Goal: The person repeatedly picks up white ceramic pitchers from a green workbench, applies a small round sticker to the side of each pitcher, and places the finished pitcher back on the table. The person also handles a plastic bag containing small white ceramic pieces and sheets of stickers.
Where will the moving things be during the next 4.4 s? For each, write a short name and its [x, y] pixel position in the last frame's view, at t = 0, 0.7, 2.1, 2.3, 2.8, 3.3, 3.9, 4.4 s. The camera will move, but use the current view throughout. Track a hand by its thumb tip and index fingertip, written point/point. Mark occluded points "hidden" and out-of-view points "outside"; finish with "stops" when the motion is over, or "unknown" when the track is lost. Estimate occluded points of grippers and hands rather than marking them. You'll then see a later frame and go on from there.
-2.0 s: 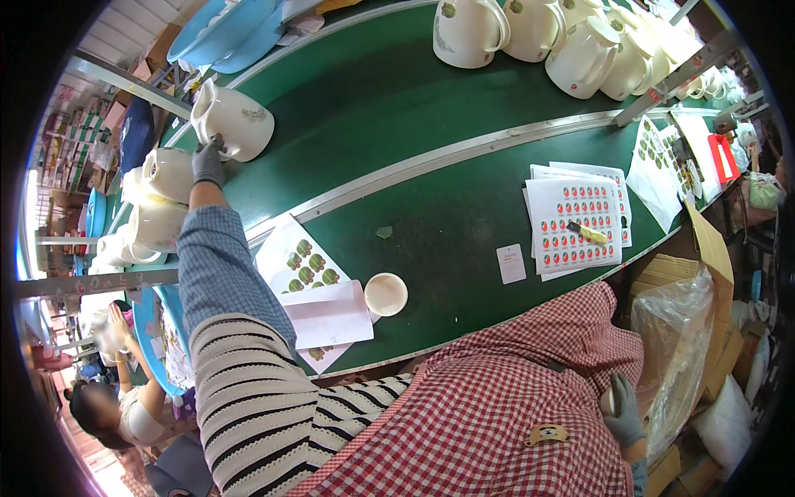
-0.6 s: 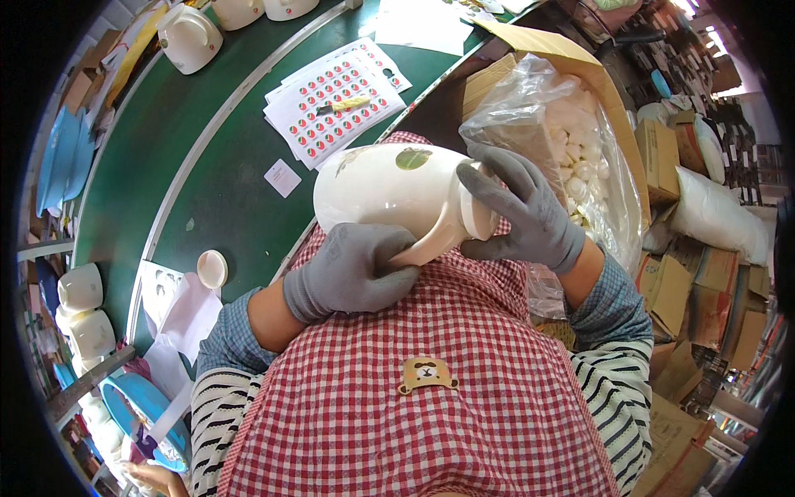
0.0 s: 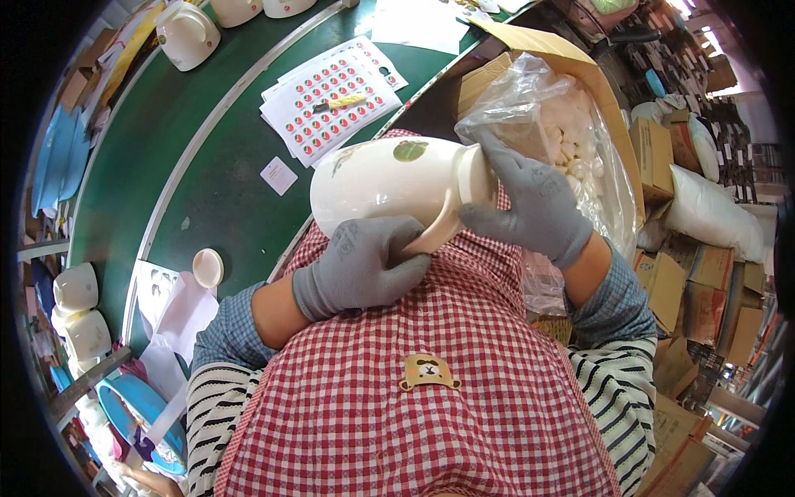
white pitcher with leaf print: [389, 193] [391, 197] [208, 127] [205, 136] [204, 143] stops
white screw lid: [477, 183] [478, 192] [169, 108] [173, 123] [177, 129] stops
yellow utility knife: [339, 103] [339, 103] [337, 109] [339, 111] [320, 118] [319, 123] [351, 123] [390, 126]
left hand: [420, 267]/[418, 252] [420, 274]/[420, 256] [194, 156]/[201, 160] [203, 161]/[211, 166] [334, 184]/[327, 151] [346, 171]/[339, 138] [349, 169]/[339, 142] [231, 204]/[213, 196]
right hand: [469, 212]/[481, 133] [468, 217]/[485, 139] [339, 109]/[347, 95] [344, 115]/[349, 103] [312, 116]/[326, 114] [315, 117]/[321, 116] [295, 134]/[316, 125] [373, 108]/[383, 127]

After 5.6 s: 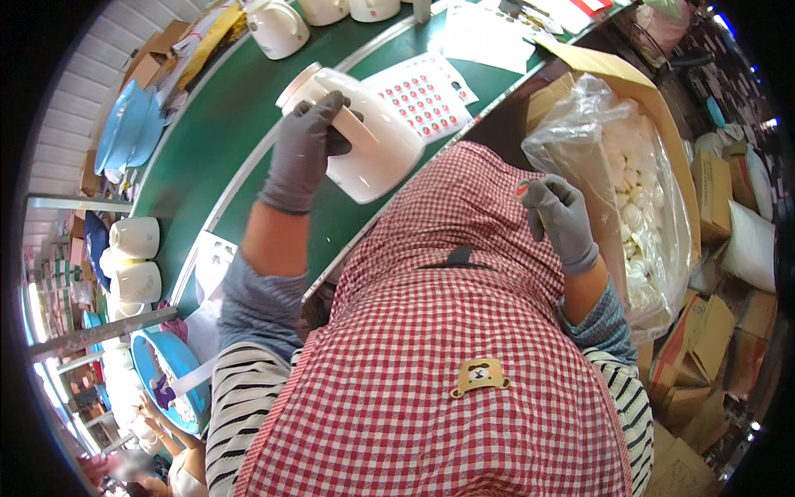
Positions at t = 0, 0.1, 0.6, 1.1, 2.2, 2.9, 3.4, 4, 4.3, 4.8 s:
white pitcher with leaf print: [358, 137] [405, 164] [458, 202] [459, 202] [445, 193] [332, 17] [323, 15] [339, 13] stops
white screw lid: [298, 84] [363, 84] hidden hidden hidden outside outside outside stops
white screw lid: hidden hidden hidden hidden hidden hidden hidden hidden [609, 189] [524, 243]
yellow utility knife: [532, 209] [527, 217] hidden hidden [542, 175] [407, 119] stops
round red and green sticker: [522, 190] [513, 201] [488, 221] [476, 221] [448, 213] hidden hidden [374, 23] [374, 23] hidden
left hand: [340, 92]/[351, 102] [375, 93]/[390, 110] [477, 125]/[476, 143] [476, 125]/[474, 141] [429, 116]/[441, 134] [360, 38]/[352, 39] [328, 28]/[322, 33] [371, 188]/[361, 163] [378, 188]/[366, 160] [353, 159]/[330, 138]
right hand: [535, 183]/[523, 197] [524, 191]/[515, 206] [494, 210]/[506, 232] [481, 215]/[497, 231] [500, 192]/[520, 137] [487, 144]/[490, 128] [597, 187]/[600, 176] [576, 187]/[587, 180] [608, 178]/[613, 175] [535, 252]/[530, 220]

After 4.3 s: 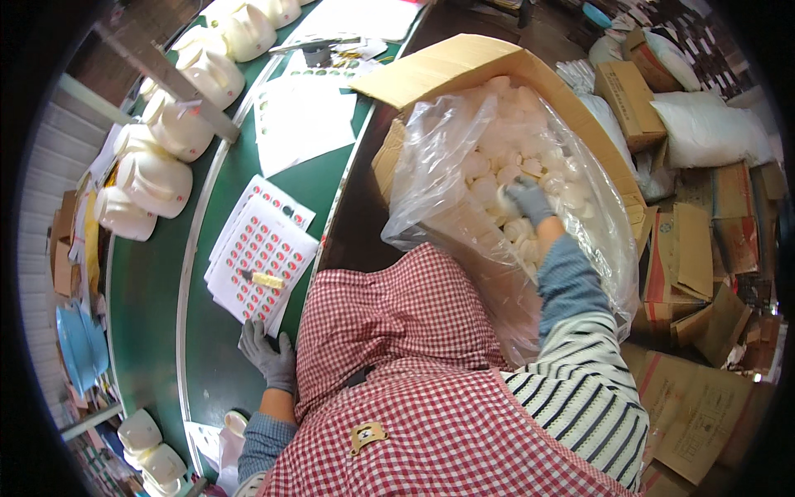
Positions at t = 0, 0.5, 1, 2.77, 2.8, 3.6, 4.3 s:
white pitcher with leaf print: [161, 465] [161, 465] [160, 471] [217, 381] [217, 381] [302, 407] [287, 419]
white screw lid: [508, 199] [330, 448] hidden outside outside [290, 481] [263, 482]
left hand: [282, 338]/[257, 324] [244, 339]/[216, 334] [160, 459]/[165, 476] [209, 400]/[187, 396] [209, 402]/[193, 398] [323, 450]/[316, 442] [329, 449]/[318, 443]
right hand: [502, 190]/[508, 177] [426, 374]/[410, 341] [410, 380]/[398, 353] [417, 344]/[399, 297] [418, 343]/[400, 297] [354, 431]/[300, 371] [347, 415]/[285, 380]

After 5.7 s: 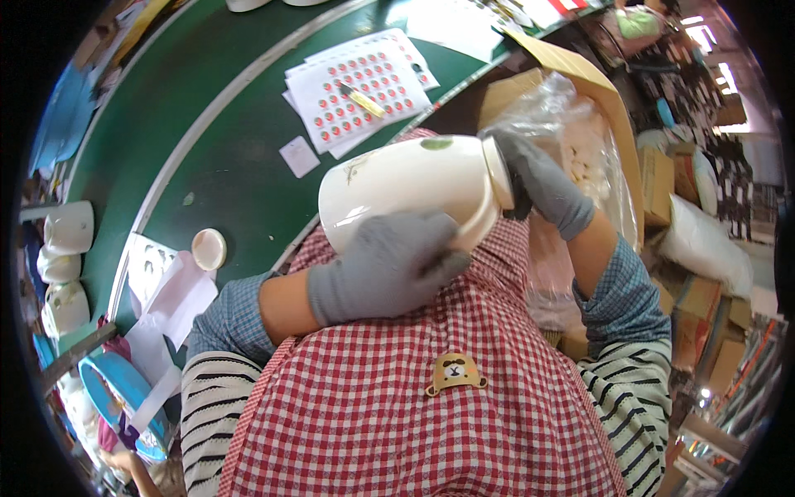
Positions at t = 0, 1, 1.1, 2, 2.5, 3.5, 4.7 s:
white pitcher with leaf print: [407, 193] [226, 107] [226, 107] [226, 107] [226, 107] [287, 137] [410, 184]
white screw lid: [498, 173] [197, 85] [197, 85] [197, 85] [197, 85] [219, 71] [406, 97]
yellow utility knife: [361, 101] [372, 66] [368, 65] [348, 74] [341, 75] [484, 185] hidden
round red and green sticker: hidden hidden hidden hidden hidden [465, 159] [426, 214]
left hand: [450, 260]/[439, 239] [270, 181]/[265, 175] [342, 168]/[336, 151] unknown
right hand: [500, 142]/[487, 132] [377, 69]/[380, 74] [367, 65]/[374, 69] [348, 75]/[354, 73] [335, 79]/[352, 76] [468, 157]/[471, 168] [432, 211]/[451, 215]

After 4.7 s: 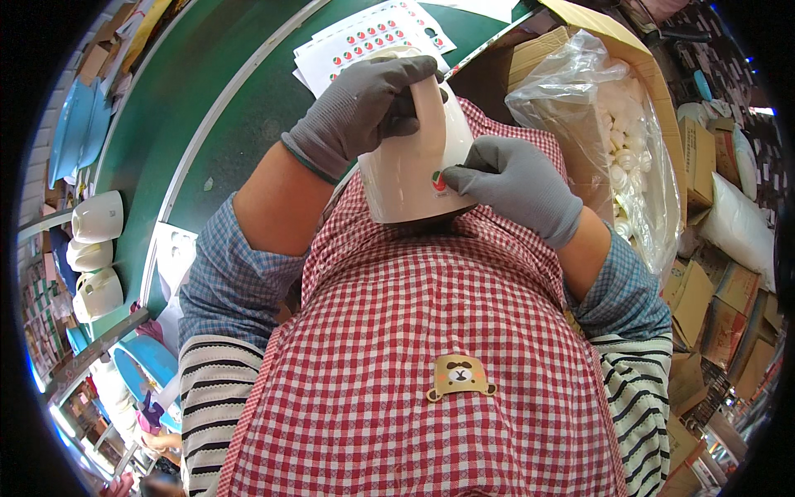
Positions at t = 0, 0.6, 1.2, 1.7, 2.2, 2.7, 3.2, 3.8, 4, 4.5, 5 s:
white pitcher with leaf print: [416, 149] [412, 151] [235, 34] outside outside stops
white pitcher with leaf print: [98, 217] [98, 217] [98, 217] [98, 217] [98, 217] [98, 217] [98, 217] [98, 217] [98, 217] [100, 211] [149, 140]
white screw lid: [395, 55] [387, 55] [190, 1] outside outside stops
white screw lid: hidden hidden hidden hidden hidden hidden hidden [613, 172] [576, 185] [582, 195] [574, 131]
yellow utility knife: hidden [466, 167] [366, 62] [367, 77] [354, 73] [366, 64] stops
round red and green sticker: [440, 181] [432, 183] [266, 54] [262, 30] [260, 6] outside hidden hidden hidden hidden hidden
left hand: [427, 64]/[434, 79] [414, 70]/[422, 78] [245, 15]/[248, 20] outside [312, 11]/outside [400, 152]/[408, 136] [415, 164]/[425, 144] [176, 152]/[174, 148] [122, 198]/[112, 209] [102, 221]/[88, 217] [135, 133]/[125, 133]
right hand: [447, 178]/[471, 182] [434, 188]/[473, 140] [365, 70]/[372, 35] [371, 90]/[377, 58] [355, 92]/[369, 51] [623, 154]/[624, 152] [572, 202]/[576, 184] [629, 175]/[627, 169] [581, 185]/[587, 176] [579, 211]/[587, 175] [567, 143]/[584, 96]

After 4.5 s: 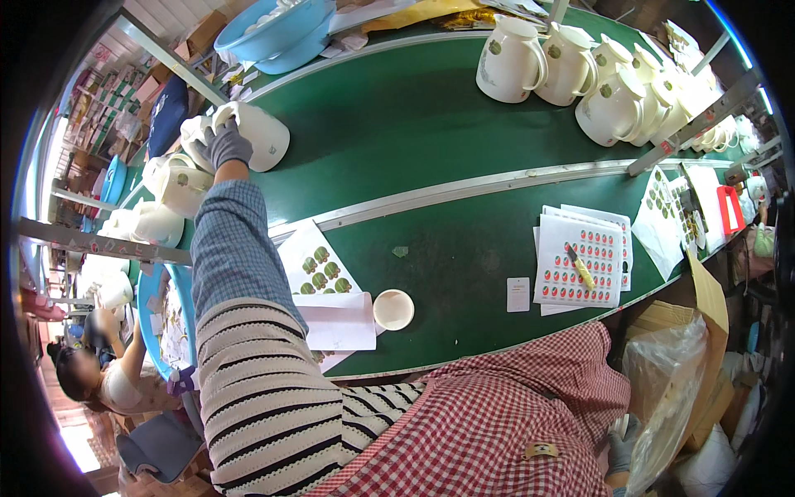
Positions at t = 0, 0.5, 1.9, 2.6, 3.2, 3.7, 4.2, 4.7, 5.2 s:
white pitcher with leaf print: [253, 135] [435, 202] [595, 425] [590, 420] [589, 421] [588, 422] [585, 421] [585, 418] [591, 422]
white screw lid: [620, 425] [652, 398] [612, 435] [608, 429] [607, 427] [610, 432] [607, 435] [603, 422] [609, 430]
left hand: [245, 143]/[232, 121] [405, 157]/[394, 141] [559, 430]/[566, 415] [565, 440]/[567, 418] [567, 444]/[570, 426] [566, 443]/[569, 423] [557, 445]/[563, 428] [559, 443]/[565, 426] [566, 445]/[567, 427]
right hand: [611, 436]/[631, 413] [644, 405]/[672, 376] [588, 451]/[641, 413] [581, 443]/[627, 407] [598, 439]/[625, 402] [581, 456]/[632, 406] [574, 452]/[622, 419] [579, 442]/[620, 393] [594, 448]/[635, 403]

